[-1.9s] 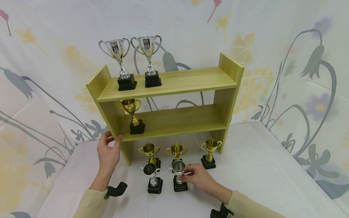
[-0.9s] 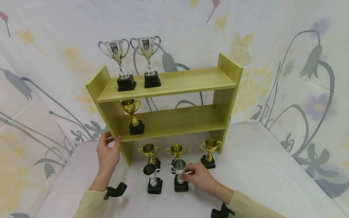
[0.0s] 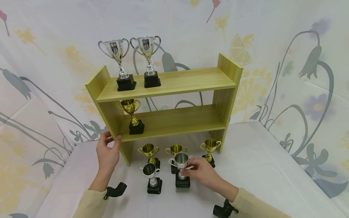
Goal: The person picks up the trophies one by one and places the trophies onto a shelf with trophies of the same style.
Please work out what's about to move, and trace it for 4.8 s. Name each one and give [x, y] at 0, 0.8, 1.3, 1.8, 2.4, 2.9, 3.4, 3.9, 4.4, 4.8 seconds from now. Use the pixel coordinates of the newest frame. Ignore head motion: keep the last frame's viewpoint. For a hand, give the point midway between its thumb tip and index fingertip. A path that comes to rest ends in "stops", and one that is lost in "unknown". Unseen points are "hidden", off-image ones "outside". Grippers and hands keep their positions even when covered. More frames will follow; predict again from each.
silver trophy with black base: [182, 170] [185, 164] [187, 160] [189, 156] [191, 154] [194, 152] [195, 150] [198, 146] [200, 144] [201, 142]
right hand: [182, 171] [185, 165] [187, 160] [190, 157] [191, 155] [193, 153] [195, 150] [198, 147] [200, 144] [201, 143]

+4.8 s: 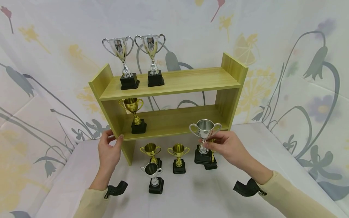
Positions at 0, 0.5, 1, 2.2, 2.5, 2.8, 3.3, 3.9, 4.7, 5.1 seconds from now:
silver trophy with black base: [204, 142] [205, 140] [206, 138] [208, 128] [208, 125] [207, 122] [208, 118] [208, 112] [206, 103] [206, 99]
right hand: [204, 143] [206, 142] [206, 140] [208, 130] [208, 127] [208, 125] [208, 120] [208, 115] [206, 105] [206, 100]

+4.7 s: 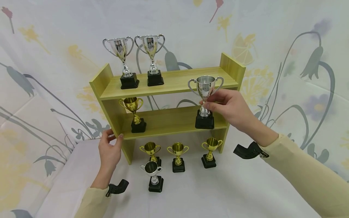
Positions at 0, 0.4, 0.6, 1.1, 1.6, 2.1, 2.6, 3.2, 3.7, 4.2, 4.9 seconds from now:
silver trophy with black base: [205, 102] [205, 98] [206, 95] [206, 91] [204, 84] [204, 80] [206, 76] [205, 71] [204, 63] [200, 58] [196, 54]
right hand: [205, 104] [205, 100] [205, 96] [205, 93] [203, 87] [203, 83] [205, 79] [204, 74] [203, 66] [202, 57] [197, 52]

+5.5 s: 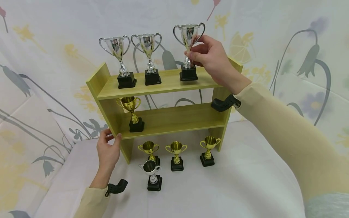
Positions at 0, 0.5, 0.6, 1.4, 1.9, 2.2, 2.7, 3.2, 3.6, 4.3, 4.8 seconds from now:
silver trophy with black base: [189, 52] [185, 52] [185, 51] [180, 51] [179, 54] stops
right hand: [189, 50] [185, 50] [185, 49] [180, 49] [180, 50] stops

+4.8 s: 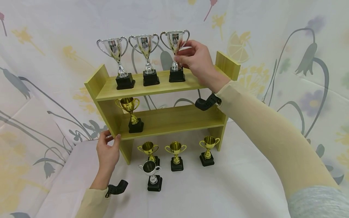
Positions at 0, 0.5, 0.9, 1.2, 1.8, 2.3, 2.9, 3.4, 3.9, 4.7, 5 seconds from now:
right hand: [178, 53] [179, 54] [184, 56] [187, 56] [190, 61] [191, 72] [190, 84] [187, 98] [182, 112] [174, 136] [170, 148]

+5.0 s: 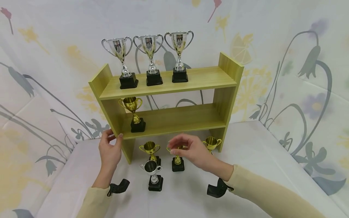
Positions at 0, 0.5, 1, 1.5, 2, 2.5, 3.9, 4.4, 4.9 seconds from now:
right hand: [172, 148] [169, 156] [167, 162] [163, 166] [160, 167] [158, 171] [154, 176] stops

